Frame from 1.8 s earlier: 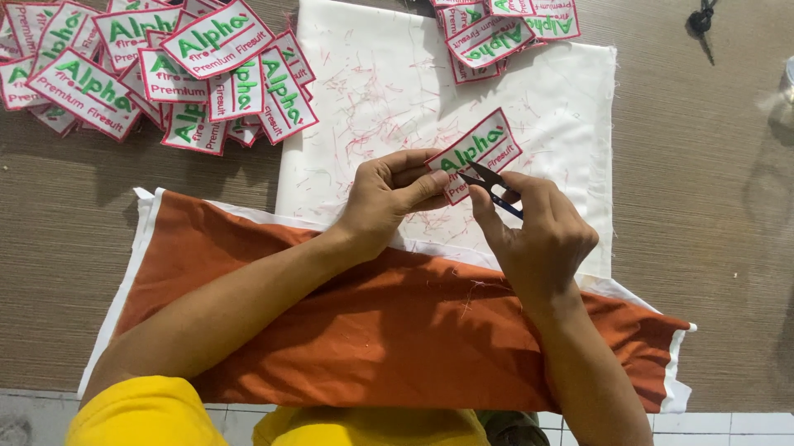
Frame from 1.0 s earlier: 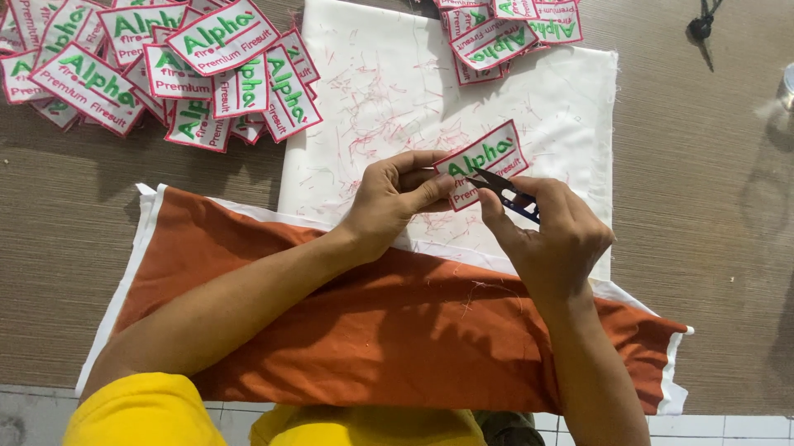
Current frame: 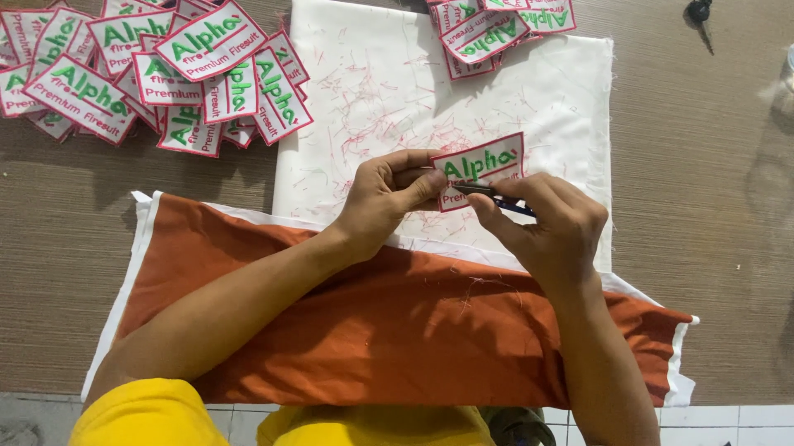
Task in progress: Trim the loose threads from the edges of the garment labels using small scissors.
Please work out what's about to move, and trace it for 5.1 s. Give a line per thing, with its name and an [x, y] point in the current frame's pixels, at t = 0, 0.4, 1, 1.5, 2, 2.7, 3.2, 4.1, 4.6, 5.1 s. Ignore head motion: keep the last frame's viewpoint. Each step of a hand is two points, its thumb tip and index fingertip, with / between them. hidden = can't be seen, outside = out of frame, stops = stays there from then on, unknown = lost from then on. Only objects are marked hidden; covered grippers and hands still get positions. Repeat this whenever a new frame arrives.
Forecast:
white Alpha label with red border: [480, 171] [479, 165] [483, 175] [490, 153] [480, 158] [480, 169] [475, 148] [478, 163] [475, 165] [498, 171]
small dark thread snips: [499, 197] [506, 192] [499, 203] [502, 194] [498, 196] [478, 223] [506, 243] [527, 191] [535, 199] [581, 167]
left hand: [446, 174]/[449, 158] [444, 168]/[445, 153] [448, 178]/[450, 165] [457, 198]/[460, 157] [455, 196]/[446, 148] [444, 176]/[452, 176] [439, 163]/[447, 164] [443, 166]/[451, 172] [445, 174]/[455, 166] [441, 174]/[449, 159]
right hand: [471, 193]/[494, 183] [477, 189]/[509, 179] [466, 205]/[496, 189] [475, 194]/[505, 179] [475, 189]/[497, 187] [446, 211]/[465, 176] [450, 252]/[486, 210] [476, 207]/[519, 175] [495, 176]/[497, 177] [540, 155]/[528, 163]

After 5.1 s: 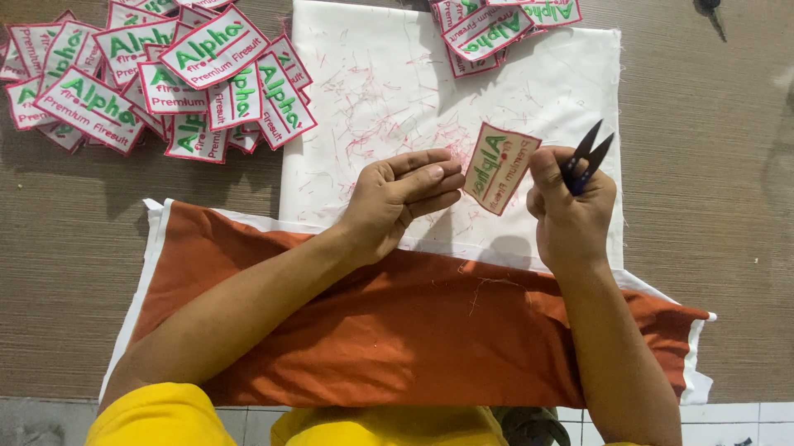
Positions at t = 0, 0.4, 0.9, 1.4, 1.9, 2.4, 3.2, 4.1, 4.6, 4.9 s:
white Alpha label with red border: [500, 167] [504, 165] [499, 169] [471, 188] [473, 174] [503, 167] [498, 183] [499, 219] [490, 190] [486, 190]
small dark thread snips: [584, 161] [593, 154] [588, 160] [463, 261] [451, 286] [565, 170] [510, 198] [532, 197] [535, 189] [537, 189]
left hand: [441, 172]/[449, 156] [445, 176]/[443, 154] [386, 137]/[442, 157] [449, 171]/[451, 166] [438, 163]/[443, 156] [460, 189]/[460, 173] [450, 193]/[461, 186] [461, 202]/[470, 190] [455, 182]/[459, 174] [377, 121]/[429, 142]
right hand: [542, 150]/[531, 158] [545, 150]/[532, 159] [540, 153]/[526, 163] [462, 212]/[463, 216] [425, 257]/[435, 250] [517, 156]/[518, 187] [482, 191]/[507, 186] [489, 189]/[497, 185] [488, 183]/[515, 170] [502, 179]/[504, 191]

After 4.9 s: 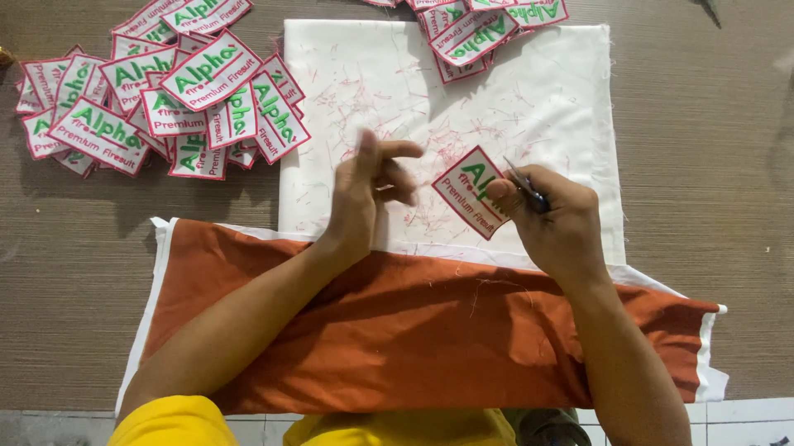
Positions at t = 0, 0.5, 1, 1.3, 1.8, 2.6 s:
white Alpha label with red border: [478, 192] [470, 197] [482, 195] [470, 186] [469, 189] [473, 175]
small dark thread snips: [527, 188] [524, 178] [534, 177] [504, 193] [496, 197] [488, 198]
left hand: [366, 132]/[419, 149] [454, 198]/[461, 184] [452, 196]/[458, 182] [446, 189]/[455, 174] [450, 191]/[457, 179] [455, 196]/[460, 169]
right hand: [492, 181]/[495, 193] [477, 183]/[537, 167] [471, 200]/[544, 170] [470, 190]/[505, 178] [467, 189]/[493, 186] [470, 187]/[476, 182]

